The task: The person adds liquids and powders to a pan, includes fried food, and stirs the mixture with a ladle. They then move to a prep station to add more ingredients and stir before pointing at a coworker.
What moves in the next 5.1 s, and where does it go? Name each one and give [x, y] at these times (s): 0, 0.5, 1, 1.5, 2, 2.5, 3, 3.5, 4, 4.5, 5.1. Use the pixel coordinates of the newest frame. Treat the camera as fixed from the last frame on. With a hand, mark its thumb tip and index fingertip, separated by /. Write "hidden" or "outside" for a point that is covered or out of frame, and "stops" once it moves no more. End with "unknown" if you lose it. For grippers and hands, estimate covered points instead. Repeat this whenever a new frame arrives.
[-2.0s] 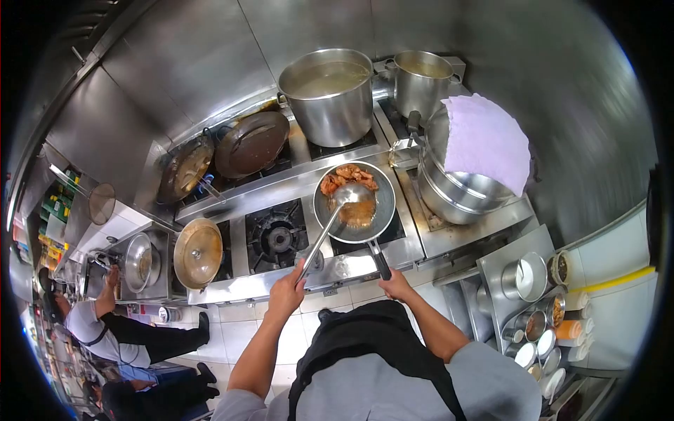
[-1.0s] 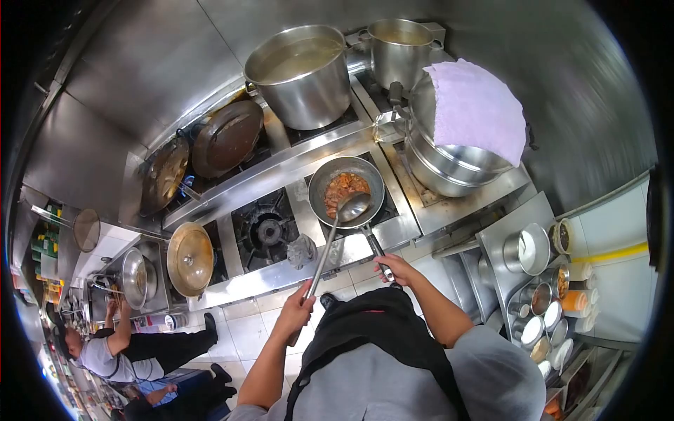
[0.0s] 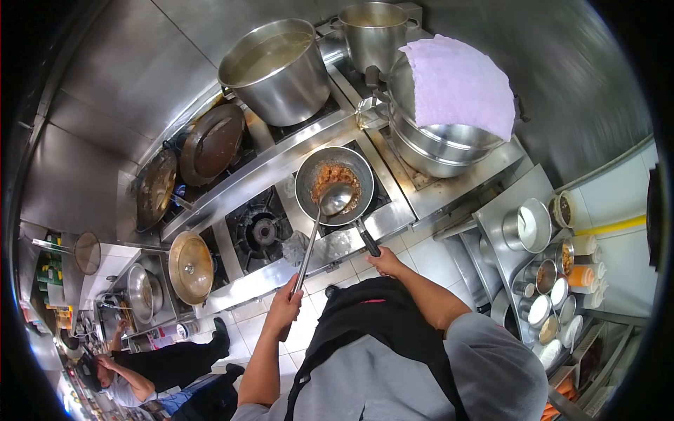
steel ladle with wooden grip: [312, 242] [306, 244] [301, 241] [303, 238] [323, 236] [308, 236] [313, 243] [303, 243] [320, 241] [312, 276] [371, 403]
left hand: [303, 293]/[297, 276] [293, 289]/[289, 273] [293, 285]/[289, 269] [293, 282]/[290, 267] [309, 270]/[314, 265] [296, 275]/[301, 269] [303, 294]/[295, 274] [294, 288]/[288, 268] [306, 278]/[311, 271] [309, 320]/[314, 307] [391, 418]/[390, 408]
right hand: [365, 257]/[373, 258] [365, 258]/[370, 257] [366, 258]/[369, 256] [366, 257]/[367, 254] [367, 254]/[372, 254] [367, 253]/[371, 253] [369, 258]/[374, 257] [370, 259]/[371, 255] [372, 250]/[376, 251] [382, 232]/[380, 242] [413, 255]/[421, 260]

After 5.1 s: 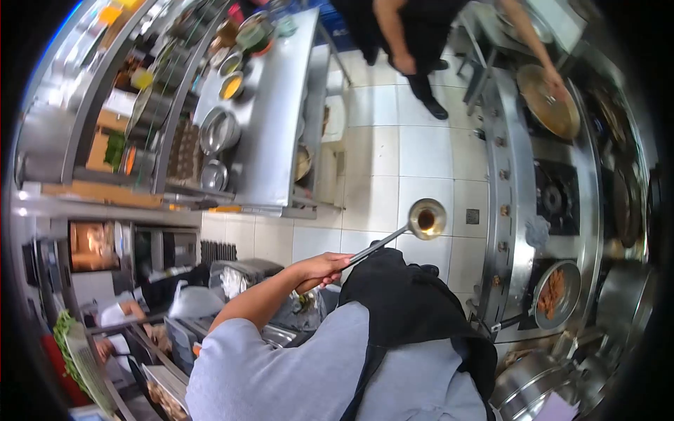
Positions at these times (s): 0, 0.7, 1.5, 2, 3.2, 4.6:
steel ladle with wooden grip: [379, 245] [264, 303] [274, 312] [359, 225] [558, 289] [565, 288]
left hand: [351, 263]/[358, 260] [253, 319]/[258, 321] [256, 329]/[258, 339] [315, 252]/[311, 256] [543, 249]/[556, 260] [537, 256]/[553, 261]
right hand: [464, 321]/[456, 324] [458, 285]/[460, 292] [452, 283]/[451, 289] [499, 248]/[495, 251] [489, 329]/[488, 317] [510, 313]/[508, 318]

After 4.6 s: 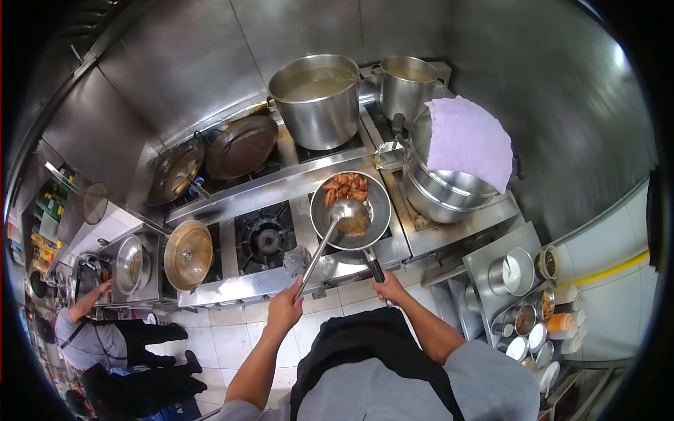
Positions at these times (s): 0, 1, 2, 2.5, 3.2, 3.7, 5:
gray frying pan with black handle: [351, 210] [334, 211] [350, 214] [348, 214] [349, 211] [354, 206] [342, 202]
steel ladle with wooden grip: [321, 247] [319, 244] [318, 251] [316, 254] [322, 268] [318, 251] [318, 239]
right hand: [369, 283]/[374, 281] [359, 280]/[363, 278] [368, 285]/[371, 281] [368, 286]/[373, 285] [367, 273]/[371, 273] [368, 273]/[372, 272] [358, 270]/[362, 270]

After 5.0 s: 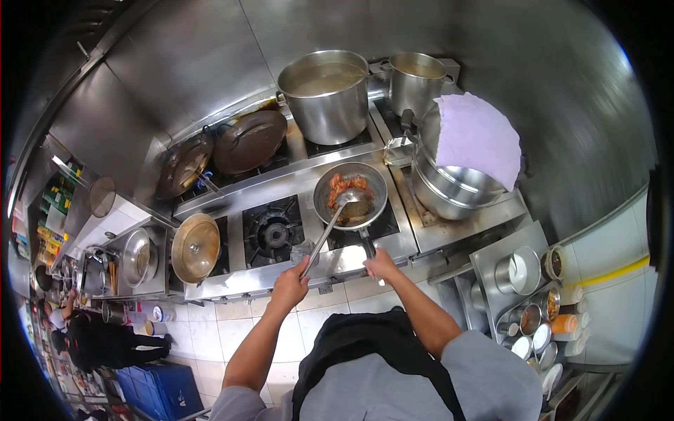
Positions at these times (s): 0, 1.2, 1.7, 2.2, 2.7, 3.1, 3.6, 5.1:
gray frying pan with black handle: [351, 197] [358, 213] [357, 212] [357, 209] [354, 212] [346, 210] [349, 211] [340, 202]
steel ladle with wooden grip: [325, 233] [317, 237] [334, 250] [324, 258] [327, 265] [325, 243] [316, 266] [333, 248]
left hand: [307, 282]/[306, 260] [296, 281]/[296, 260] [301, 286]/[307, 267] [301, 301]/[302, 282] [303, 310]/[303, 290] [306, 299]/[303, 281] [288, 312]/[288, 291] [329, 301]/[322, 282]
right hand: [365, 265]/[369, 265] [375, 270]/[377, 273] [376, 271]/[379, 275] [376, 276]/[381, 276] [376, 279]/[380, 276] [375, 285]/[380, 281] [376, 283]/[381, 280] [385, 269]/[389, 265]

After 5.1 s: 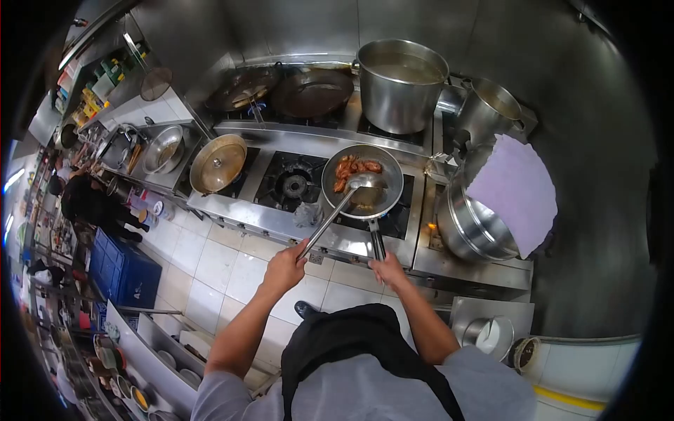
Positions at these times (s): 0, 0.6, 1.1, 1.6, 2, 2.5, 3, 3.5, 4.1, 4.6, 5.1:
gray frying pan with black handle: [362, 182] [366, 176] [369, 173] [369, 196] [370, 196] [371, 206] [373, 201] [377, 193] [377, 198] stops
steel ladle with wooden grip: [332, 218] [327, 210] [325, 205] [313, 199] [340, 209] [320, 232] [326, 222] [333, 206] [339, 226] [338, 234] [314, 253]
left hand: [302, 263]/[306, 242] [297, 250]/[302, 231] [294, 236]/[301, 219] [279, 237]/[284, 223] [305, 228]/[311, 215] [273, 256]/[282, 245] [280, 256]/[287, 242] [295, 241]/[301, 226] [300, 261]/[304, 249] [303, 270]/[307, 256] [300, 285]/[302, 276]
right hand: [371, 264]/[375, 262] [362, 253]/[367, 254] [355, 238]/[359, 239] [344, 263]/[349, 263] [344, 255]/[348, 257] [352, 273]/[359, 274] [356, 276]/[363, 275] [352, 263]/[357, 262] [339, 259]/[332, 260] [336, 263]/[324, 264] [373, 255]/[380, 262]

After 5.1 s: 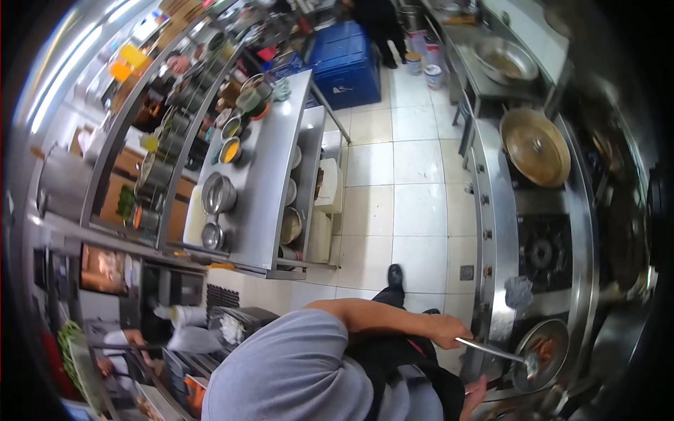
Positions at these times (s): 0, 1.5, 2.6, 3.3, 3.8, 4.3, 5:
gray frying pan with black handle: [540, 355] [262, 122] [257, 113] [278, 111] [271, 107] [278, 109] [278, 113]
steel ladle with wooden grip: [494, 352] [248, 153] [241, 140] [246, 126] [252, 117] [253, 116] [241, 123]
left hand: [459, 345]/[468, 340] [259, 173]/[258, 174] [240, 158]/[246, 159] [242, 143]/[251, 139] [249, 136]/[259, 131] [251, 133]/[260, 129] [239, 141]/[247, 134]
right hand: [487, 377]/[480, 386] [295, 134]/[299, 130] [283, 128]/[286, 124] [297, 127]/[302, 123] [298, 118]/[303, 114] [309, 114]/[313, 111] [308, 115]/[312, 111]

